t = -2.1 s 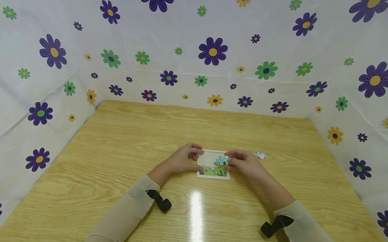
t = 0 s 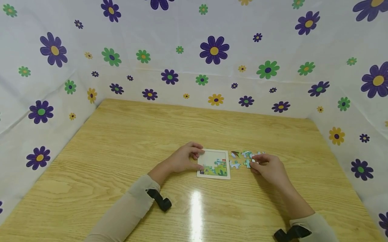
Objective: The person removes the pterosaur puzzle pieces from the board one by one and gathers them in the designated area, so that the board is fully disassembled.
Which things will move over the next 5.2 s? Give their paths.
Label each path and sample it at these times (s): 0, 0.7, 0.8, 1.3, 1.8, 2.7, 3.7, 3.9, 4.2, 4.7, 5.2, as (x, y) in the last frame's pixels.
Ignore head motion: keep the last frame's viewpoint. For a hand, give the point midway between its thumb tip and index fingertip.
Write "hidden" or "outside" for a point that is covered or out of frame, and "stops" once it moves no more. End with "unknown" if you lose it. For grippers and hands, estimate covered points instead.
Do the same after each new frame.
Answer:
teal and white puzzle piece with red spot: (220, 162) (220, 162) (220, 162) (220, 162) (220, 162) (220, 163) (222, 162) (225, 162) (234, 164) (244, 164) (256, 163)
right hand: (250, 161) (248, 158) (246, 158) (228, 159) (224, 162) (225, 160) (227, 159) (230, 160) (237, 162) (245, 162) (255, 162)

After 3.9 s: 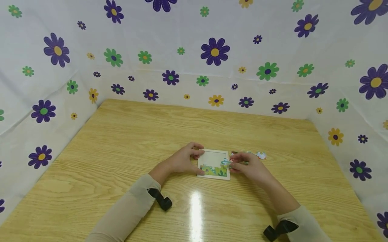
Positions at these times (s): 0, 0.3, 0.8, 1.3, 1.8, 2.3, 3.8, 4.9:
teal and white puzzle piece with red spot: (226, 162) (234, 163) (244, 164) (256, 163) (264, 165) (264, 165) hidden (267, 166)
right hand: (230, 160) (237, 161) (245, 162) (255, 162) (264, 163) (265, 163) (233, 162) (207, 166)

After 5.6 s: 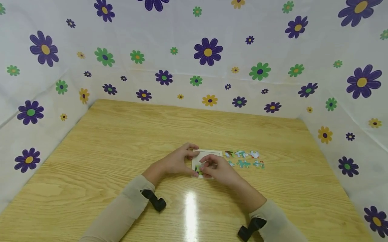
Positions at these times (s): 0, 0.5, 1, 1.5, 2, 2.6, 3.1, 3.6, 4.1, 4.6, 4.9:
green corner puzzle piece with dark purple patch: (199, 169) (202, 170) (209, 168) (226, 168) (229, 172) (227, 172) hidden hidden hidden hidden hidden
right hand: (202, 165) (204, 162) (214, 164) (227, 166) (230, 169) (229, 172) (224, 167) (211, 170) (211, 170) (212, 169) (214, 166)

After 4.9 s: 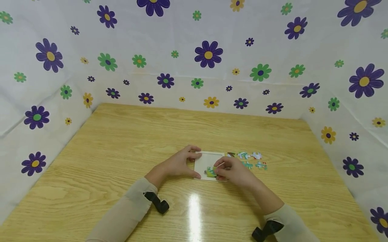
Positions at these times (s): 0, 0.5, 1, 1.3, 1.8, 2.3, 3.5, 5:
light green and blue edge puzzle piece: (210, 172) (224, 172) (237, 174) (243, 174) (245, 175) hidden hidden (245, 176)
green corner puzzle piece with dark green plant: (219, 173) (219, 173) (219, 173) (219, 173) (219, 173) (219, 173) (221, 173) (253, 176)
right hand: (216, 168) (228, 168) (239, 170) (244, 171) (246, 173) (230, 166) (221, 166) (255, 171)

